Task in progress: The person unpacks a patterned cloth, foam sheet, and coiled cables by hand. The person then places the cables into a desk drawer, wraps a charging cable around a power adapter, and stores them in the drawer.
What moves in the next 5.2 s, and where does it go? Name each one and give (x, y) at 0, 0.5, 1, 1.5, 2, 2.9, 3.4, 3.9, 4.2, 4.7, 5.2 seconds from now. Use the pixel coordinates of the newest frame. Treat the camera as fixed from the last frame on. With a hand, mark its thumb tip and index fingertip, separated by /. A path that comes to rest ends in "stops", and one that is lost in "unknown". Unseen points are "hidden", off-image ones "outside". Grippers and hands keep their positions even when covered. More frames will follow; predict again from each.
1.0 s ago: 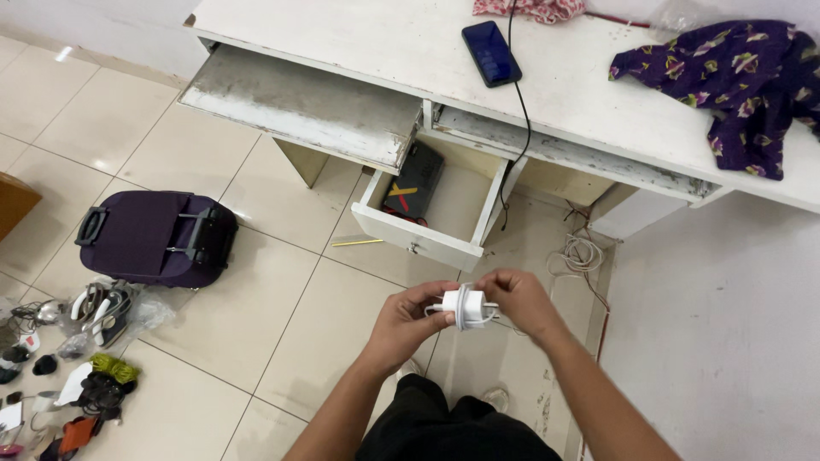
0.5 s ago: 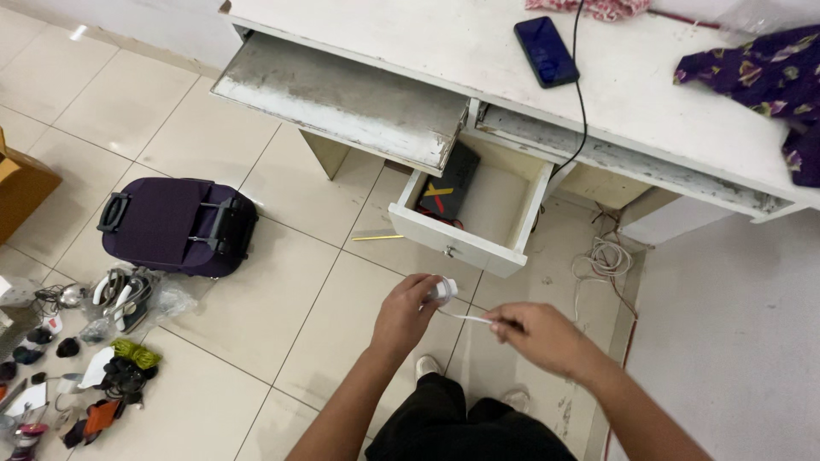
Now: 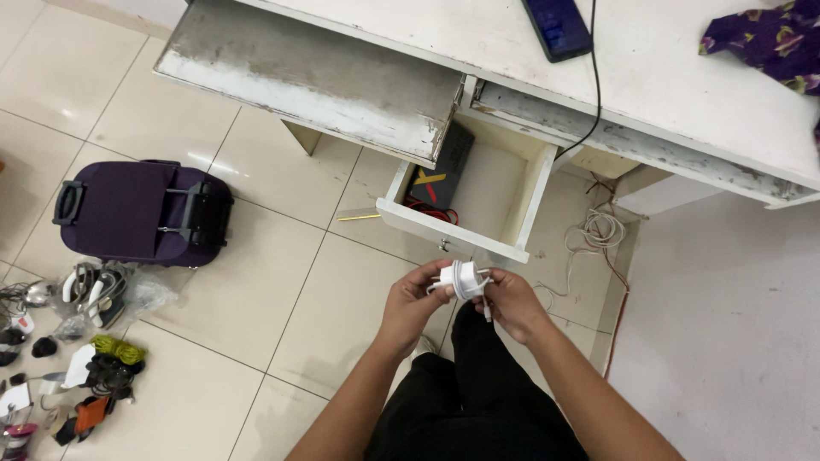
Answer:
white power adapter with wrapped charging cable: (463, 279) (469, 224) (437, 210) hidden hidden (435, 223) hidden hidden hidden hidden (426, 217)
left hand: (455, 292)/(456, 266) (465, 245)/(474, 224) (442, 237)/(444, 215) (425, 237)/(423, 224) (428, 232)/(429, 218) (436, 224)/(436, 211) (427, 227)/(429, 219) (421, 237)/(421, 232) (429, 232)/(420, 236) (433, 226)/(437, 203) (512, 236)/(520, 213)
right hand: (478, 283)/(469, 281) (482, 246)/(470, 245) (445, 227)/(446, 222) (427, 227)/(427, 212) (436, 225)/(437, 220) (436, 225)/(439, 215) (419, 222)/(430, 211) (434, 229)/(436, 226) (434, 227)/(431, 221) (454, 221)/(454, 211) (530, 228)/(541, 208)

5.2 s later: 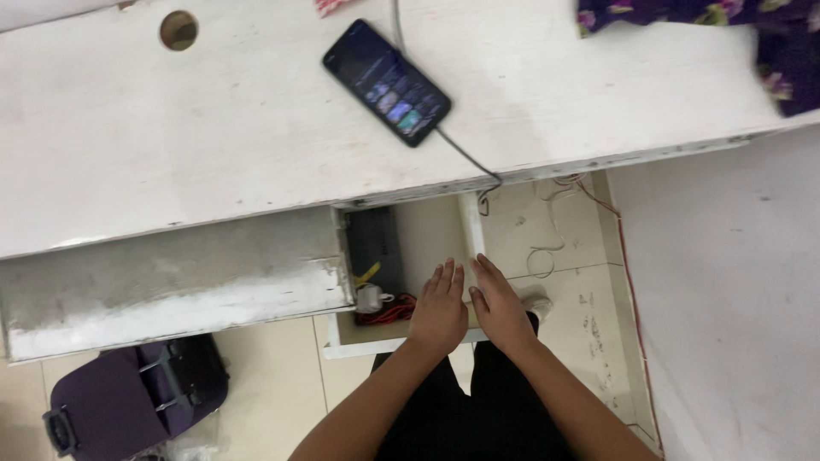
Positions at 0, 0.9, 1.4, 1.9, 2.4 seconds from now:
loosely coiled white cable: (564, 184) (564, 184) (564, 184) (564, 184) (612, 145)
left hand: (459, 301)/(456, 266) (678, 245)/(686, 207) (622, 229)/(629, 205) (579, 222)/(585, 202) (639, 197)/(639, 194)
right hand: (472, 291)/(473, 259) (717, 236)/(732, 206) (655, 240)/(667, 224) (616, 237)/(625, 224) (668, 220)/(678, 199)

